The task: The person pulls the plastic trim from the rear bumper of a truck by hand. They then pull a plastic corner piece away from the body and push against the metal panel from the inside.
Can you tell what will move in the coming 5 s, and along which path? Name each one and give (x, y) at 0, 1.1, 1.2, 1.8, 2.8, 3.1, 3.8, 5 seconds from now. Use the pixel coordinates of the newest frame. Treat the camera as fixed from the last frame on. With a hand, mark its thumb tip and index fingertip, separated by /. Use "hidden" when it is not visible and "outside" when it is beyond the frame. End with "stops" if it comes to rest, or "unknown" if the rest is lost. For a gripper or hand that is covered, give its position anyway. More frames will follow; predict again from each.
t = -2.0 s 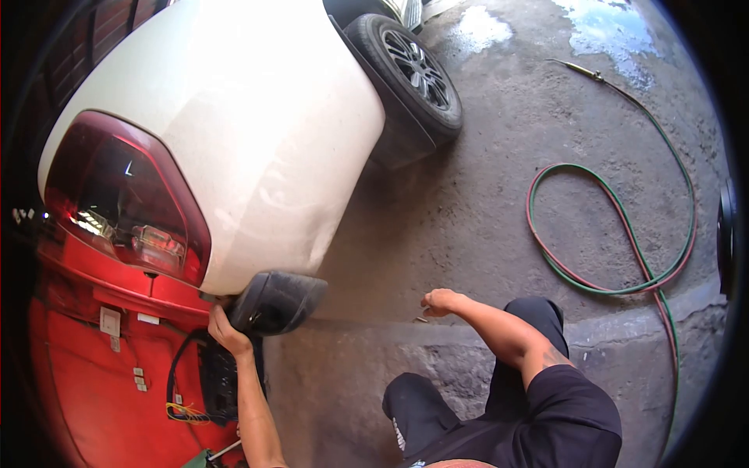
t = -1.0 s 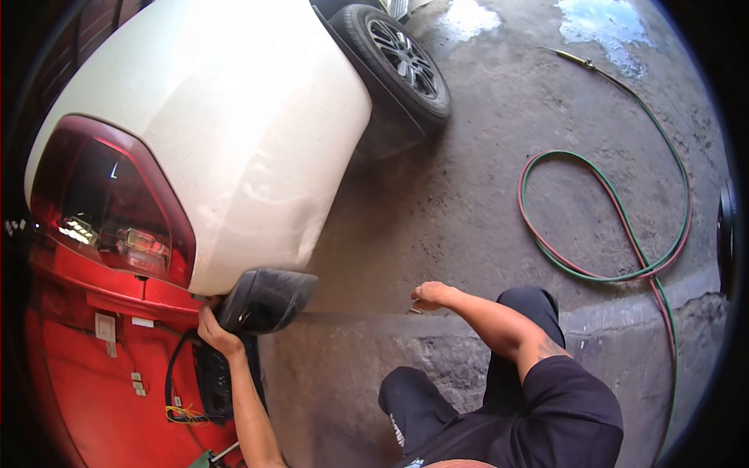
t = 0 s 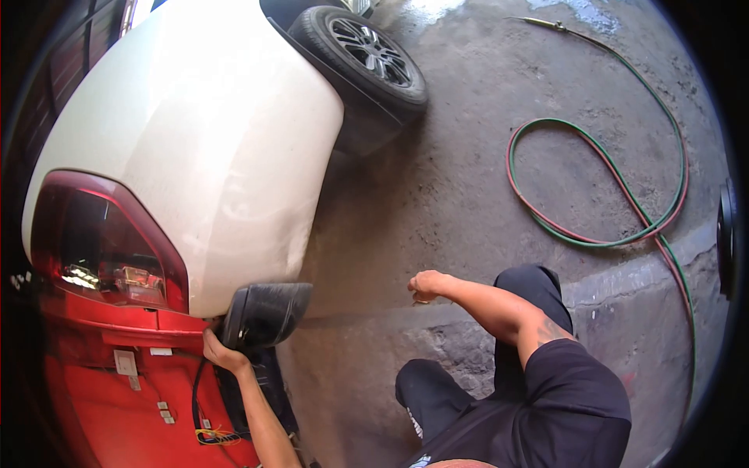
right hand: (418, 294)/(417, 290) (417, 295)/(414, 289) (419, 293)/(419, 290) (421, 292)/(419, 290) (422, 293)/(414, 289) (422, 292)/(413, 289) (419, 296)/(410, 293) (417, 309)/(409, 306)

